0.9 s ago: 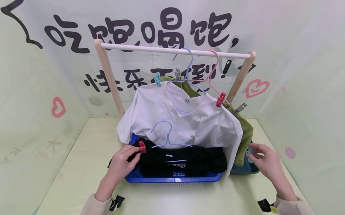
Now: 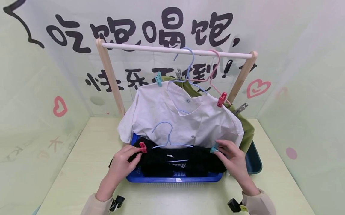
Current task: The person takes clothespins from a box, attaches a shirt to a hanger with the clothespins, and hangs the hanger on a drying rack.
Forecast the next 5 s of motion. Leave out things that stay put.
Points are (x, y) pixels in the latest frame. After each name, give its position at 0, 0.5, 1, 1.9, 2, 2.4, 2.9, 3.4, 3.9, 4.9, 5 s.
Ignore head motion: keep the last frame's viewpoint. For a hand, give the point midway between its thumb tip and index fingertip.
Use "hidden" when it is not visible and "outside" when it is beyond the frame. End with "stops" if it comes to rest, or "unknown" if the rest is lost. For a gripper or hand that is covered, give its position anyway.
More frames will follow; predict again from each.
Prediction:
black T-shirt: (177, 162) (177, 162) (176, 161) (177, 161) (177, 162) (176, 162) (176, 162) (175, 161) (173, 157) (173, 145) (173, 142)
light blue wire hanger: (169, 143) (169, 143) (169, 143) (169, 143) (169, 143) (169, 143) (168, 143) (167, 137) (166, 127) (168, 101) (168, 95)
red clothespin: (143, 148) (143, 148) (143, 148) (143, 148) (143, 148) (143, 148) (142, 146) (140, 141) (137, 130) (137, 100) (137, 94)
teal clothespin: (214, 149) (204, 144) (203, 144) (202, 145) (203, 145) (203, 145) (203, 146) (205, 141) (208, 135) (213, 114) (213, 110)
left hand: (137, 152) (136, 152) (136, 152) (137, 151) (137, 151) (137, 152) (136, 151) (134, 147) (131, 136) (131, 107) (131, 102)
right hand: (211, 148) (203, 142) (200, 143) (200, 145) (201, 145) (203, 150) (203, 151) (206, 148) (210, 140) (214, 122) (215, 119)

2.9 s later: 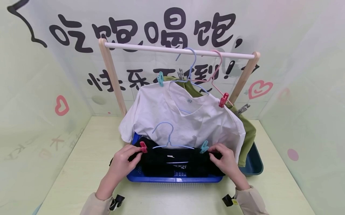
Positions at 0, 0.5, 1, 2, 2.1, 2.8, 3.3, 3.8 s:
black T-shirt: (177, 162) (176, 161) (174, 157) (174, 145) (174, 142) (174, 129) (173, 125) hidden
light blue wire hanger: (169, 143) (168, 137) (168, 127) (170, 101) (170, 96) (169, 73) (167, 67) hidden
red clothespin: (143, 146) (141, 141) (139, 130) (139, 100) (139, 94) (139, 71) (139, 65) hidden
teal clothespin: (204, 147) (207, 142) (209, 136) (215, 115) (214, 111) (213, 90) (209, 84) hidden
left hand: (137, 151) (136, 146) (133, 136) (133, 107) (133, 102) (134, 79) (133, 74) unknown
right hand: (204, 152) (207, 149) (211, 141) (216, 123) (216, 120) (215, 100) (211, 95) unknown

